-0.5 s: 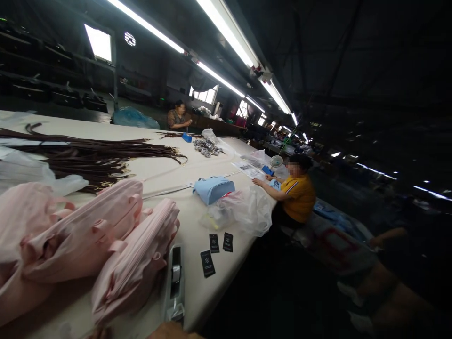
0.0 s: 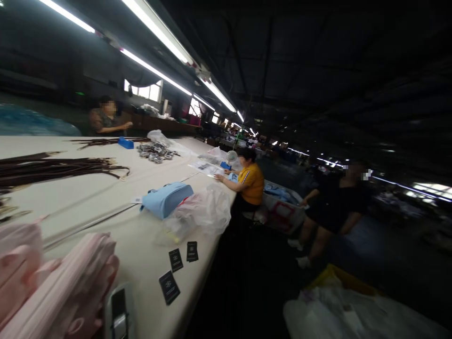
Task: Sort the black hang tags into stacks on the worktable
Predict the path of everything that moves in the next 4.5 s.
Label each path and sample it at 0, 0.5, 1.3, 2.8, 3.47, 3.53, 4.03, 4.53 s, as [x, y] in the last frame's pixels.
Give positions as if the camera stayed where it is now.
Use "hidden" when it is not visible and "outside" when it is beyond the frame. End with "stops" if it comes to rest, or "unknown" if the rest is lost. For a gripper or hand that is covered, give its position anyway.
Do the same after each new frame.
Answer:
small stack of black hang tags: [169, 287] [169, 287] [169, 287] [172, 290] [169, 285] [168, 287] [164, 294] [187, 273]

